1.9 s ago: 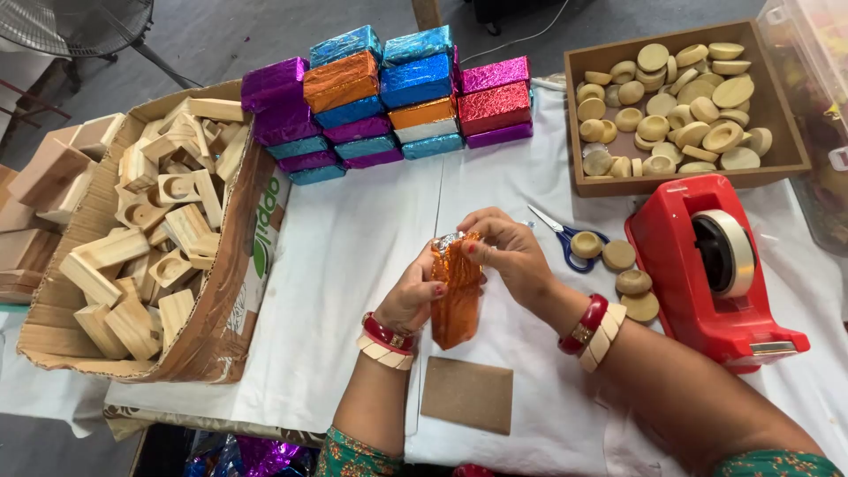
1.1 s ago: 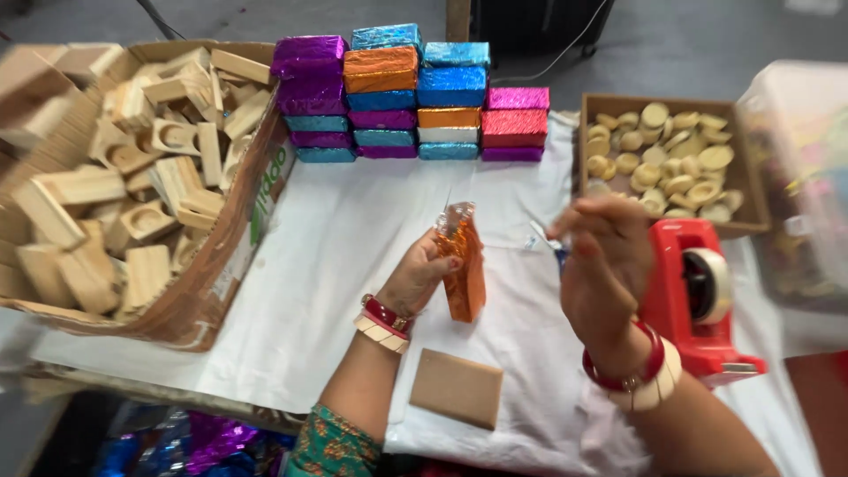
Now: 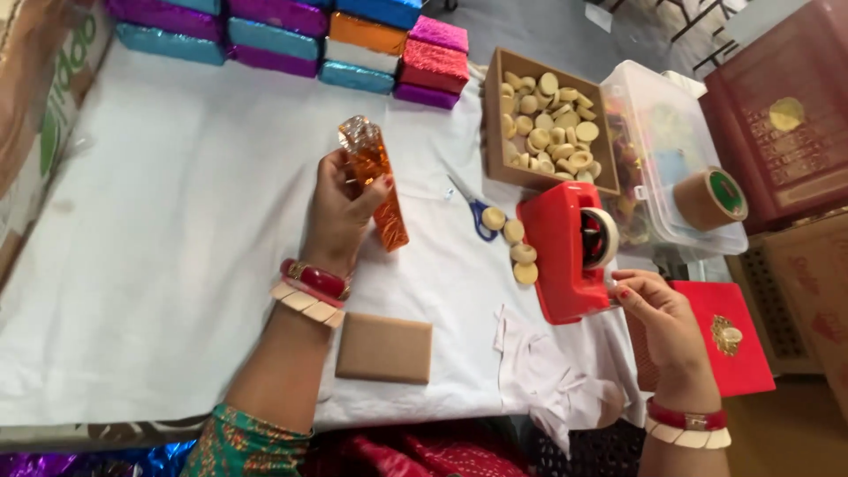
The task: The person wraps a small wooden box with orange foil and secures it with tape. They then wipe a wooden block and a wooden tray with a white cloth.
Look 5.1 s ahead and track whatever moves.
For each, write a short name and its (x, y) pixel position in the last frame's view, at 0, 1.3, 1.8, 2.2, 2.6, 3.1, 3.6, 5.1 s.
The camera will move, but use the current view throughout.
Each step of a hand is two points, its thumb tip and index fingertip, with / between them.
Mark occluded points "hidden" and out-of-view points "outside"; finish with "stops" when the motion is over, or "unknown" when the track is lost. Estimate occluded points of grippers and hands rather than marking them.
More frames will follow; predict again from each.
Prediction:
small box wrapped in orange foil: (375, 183) (374, 181) (408, 207) (404, 216) (410, 216) (418, 233) (437, 229) (471, 334)
left hand: (385, 179)/(360, 150) (385, 182)/(364, 154) (417, 204)/(415, 174) (418, 212)/(419, 181) (424, 216)/(421, 188) (420, 211)/(431, 185) (436, 214)/(434, 180) (433, 331)/(476, 294)
right hand: (629, 287)/(615, 289) (607, 321)/(612, 325) (456, 276)/(460, 274) (420, 234)/(428, 232) (422, 228)/(444, 235) (437, 234)/(423, 194) (462, 232)/(446, 198) (492, 202)/(484, 201)

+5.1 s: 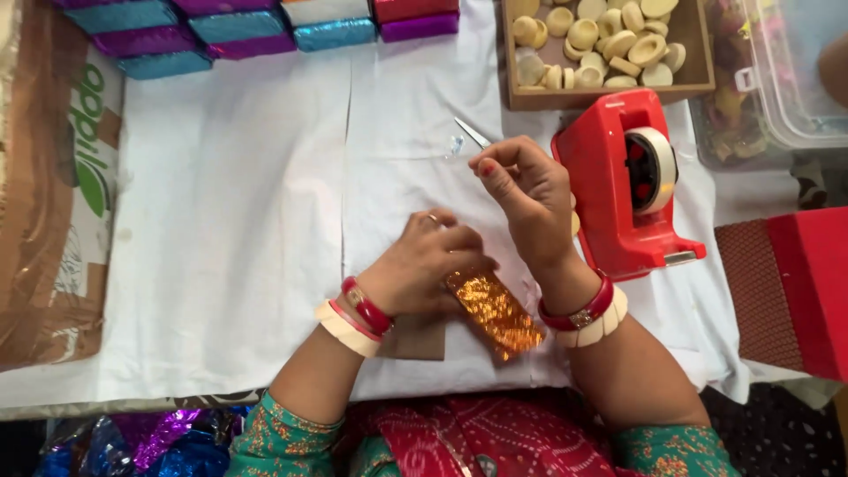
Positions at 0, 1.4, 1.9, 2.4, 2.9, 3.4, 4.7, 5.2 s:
small box wrapped in orange foil: (493, 310) (412, 166) (426, 183) (424, 192) (433, 197) (432, 193) (438, 245) (446, 238)
left hand: (454, 305)/(494, 267) (440, 206)/(398, 144) (438, 203)/(425, 152) (410, 187)/(427, 151) (434, 222)/(424, 132) (406, 206)/(409, 131) (399, 258)/(439, 171) (404, 256)/(437, 166)
right hand: (488, 161)/(481, 160) (512, 146)/(507, 152) (441, 192)/(449, 175) (444, 193)/(447, 184) (438, 197)/(456, 173) (454, 181)/(461, 178) (465, 251)/(457, 256) (481, 242)/(482, 186)

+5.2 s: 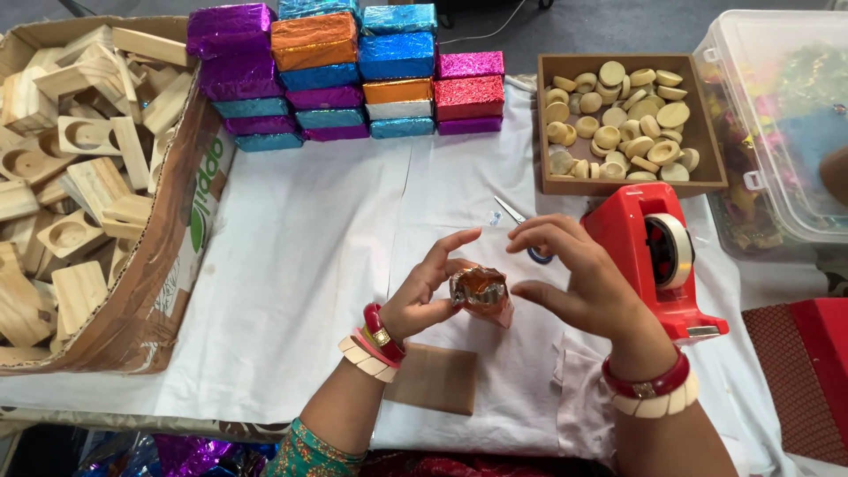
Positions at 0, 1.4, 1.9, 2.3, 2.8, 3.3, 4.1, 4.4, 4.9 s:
small box wrapped in orange foil: (482, 294) (475, 284) (477, 283) (477, 282) (480, 284) (484, 287) (477, 260) (487, 263) (483, 266)
left hand: (445, 308)/(476, 233) (483, 304)/(470, 226) (482, 304)/(468, 223) (486, 303)/(469, 224) (483, 301)/(479, 246) (478, 271)/(458, 241) (474, 286)/(442, 216) (487, 293)/(451, 217) (470, 264)/(468, 253)
right hand: (513, 295)/(513, 248) (489, 289)/(492, 276) (491, 279)/(494, 250) (485, 286)/(491, 270) (488, 281)/(492, 265) (501, 262)/(496, 238) (498, 275)/(508, 208) (490, 270)/(488, 250) (488, 256)/(489, 231)

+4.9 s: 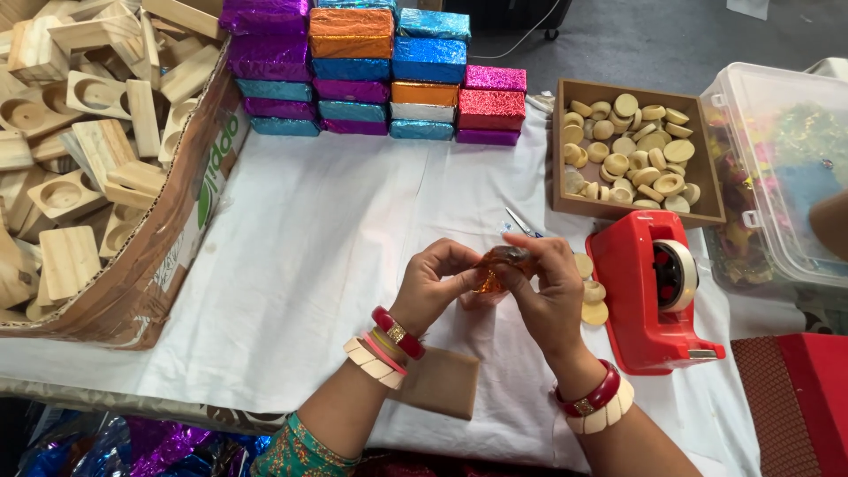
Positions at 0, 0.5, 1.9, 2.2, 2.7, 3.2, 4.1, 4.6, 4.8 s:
left hand: (480, 274)/(478, 263) (485, 271)/(474, 269) (487, 285)/(483, 267) (480, 281)/(473, 275) (478, 294)/(479, 269) (477, 288)/(484, 273) (477, 289)/(486, 274) (482, 294)/(484, 286) (489, 301)/(481, 280)
right hand: (501, 267)/(505, 243) (496, 271)/(511, 276) (496, 274)/(500, 263) (509, 275)/(498, 266) (508, 278)/(501, 259) (509, 287)/(506, 276) (501, 287)/(501, 281) (500, 291)/(507, 294) (502, 289)/(507, 293)

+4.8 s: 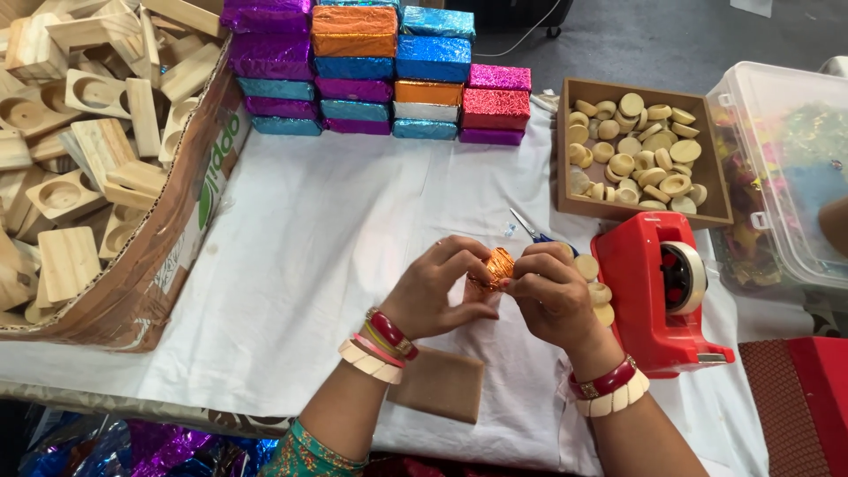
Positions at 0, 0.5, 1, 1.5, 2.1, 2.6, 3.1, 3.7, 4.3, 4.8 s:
small box wrapped in orange foil: (492, 276) (484, 270) (482, 272) (487, 273) (492, 275) (490, 282) (491, 282) (493, 288) (498, 285) (501, 290)
left hand: (493, 297)/(485, 275) (482, 276)/(483, 262) (482, 266)/(462, 225) (492, 287)/(474, 233) (473, 281)/(483, 247) (483, 285)/(481, 266) (484, 282)/(478, 275) (499, 298)/(484, 283) (494, 281)/(488, 278) (496, 281)/(490, 278)
right hand: (506, 285)/(511, 288) (509, 280)/(493, 273) (514, 284)/(492, 278) (497, 282)/(504, 234) (511, 306)/(505, 232) (508, 266)/(509, 255) (503, 276)/(500, 257) (493, 288)/(495, 272) (582, 249)/(544, 264) (513, 289)/(502, 270)

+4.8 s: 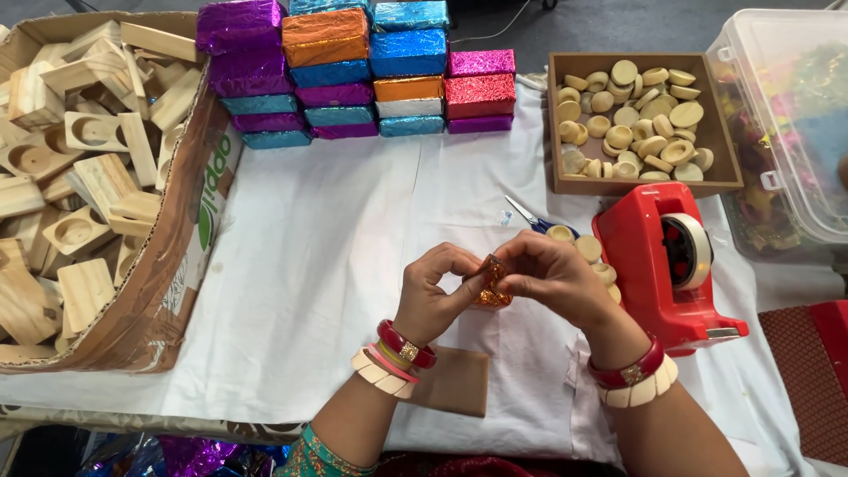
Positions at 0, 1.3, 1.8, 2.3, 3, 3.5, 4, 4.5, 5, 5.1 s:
right hand: (505, 282)/(494, 264) (504, 282)/(493, 265) (494, 275)/(502, 264) (502, 268)/(513, 262) (501, 259)/(506, 257) (491, 276)/(488, 268) (523, 282)/(526, 248) (500, 281)/(491, 266) (504, 274)/(498, 264) (500, 274)/(494, 266)

